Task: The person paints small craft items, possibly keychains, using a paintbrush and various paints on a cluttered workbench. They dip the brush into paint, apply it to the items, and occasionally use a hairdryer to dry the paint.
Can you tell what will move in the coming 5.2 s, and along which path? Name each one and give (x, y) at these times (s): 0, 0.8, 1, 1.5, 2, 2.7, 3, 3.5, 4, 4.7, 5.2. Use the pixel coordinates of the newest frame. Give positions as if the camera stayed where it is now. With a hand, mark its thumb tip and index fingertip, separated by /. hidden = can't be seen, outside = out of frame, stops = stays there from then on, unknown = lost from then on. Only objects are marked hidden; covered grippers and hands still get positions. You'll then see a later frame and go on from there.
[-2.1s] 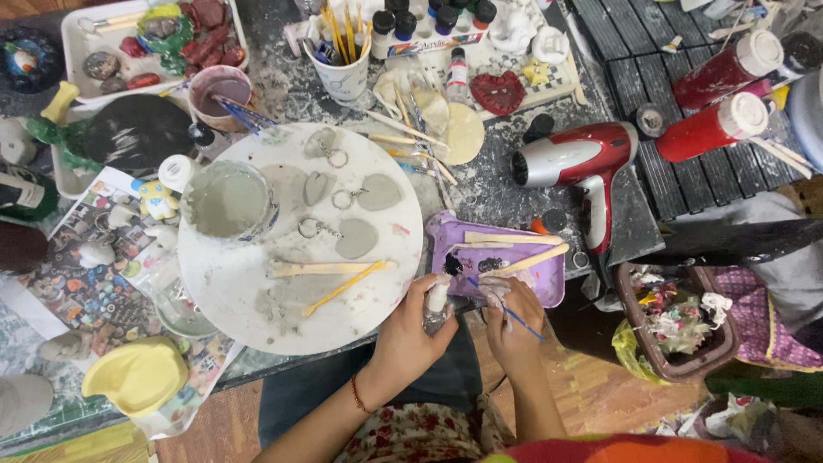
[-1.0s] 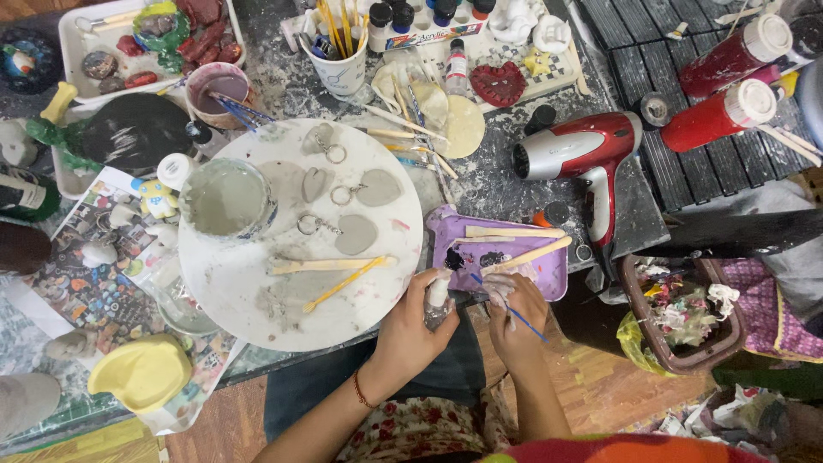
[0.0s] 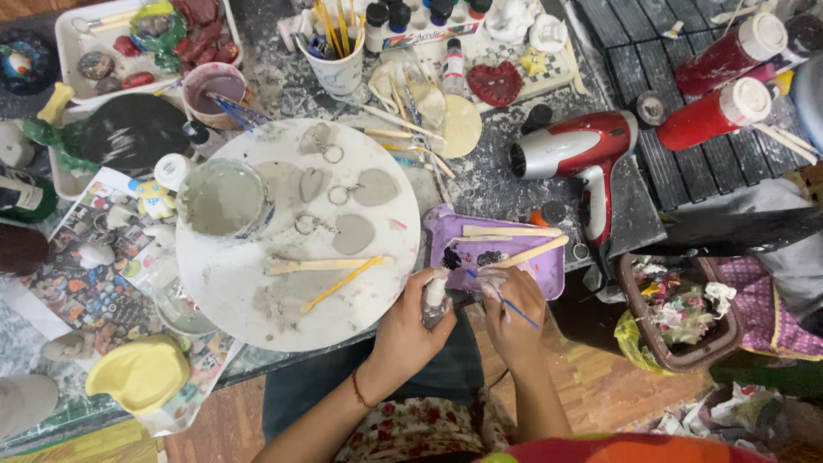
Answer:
right hand: (485, 283)/(483, 277) (491, 283)/(495, 281) (499, 280)/(502, 280) (497, 283)/(491, 278) (492, 281)/(497, 280) (485, 285)/(492, 284) (487, 287)/(494, 284) (491, 282)/(497, 283) (494, 284)/(497, 283) (485, 290)/(487, 285) (488, 284)/(495, 283)

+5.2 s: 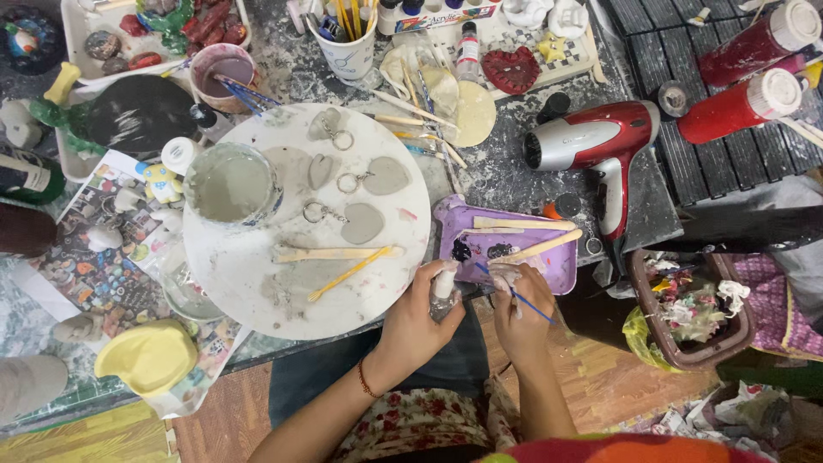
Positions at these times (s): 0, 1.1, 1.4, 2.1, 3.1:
small clear spray bottle with white top: (442, 289) (460, 294) (485, 212) (516, 140) (503, 183)
left hand: (459, 301)/(442, 262) (486, 306)/(463, 262) (510, 222)/(486, 172) (538, 156)/(523, 119) (466, 200)/(476, 155)

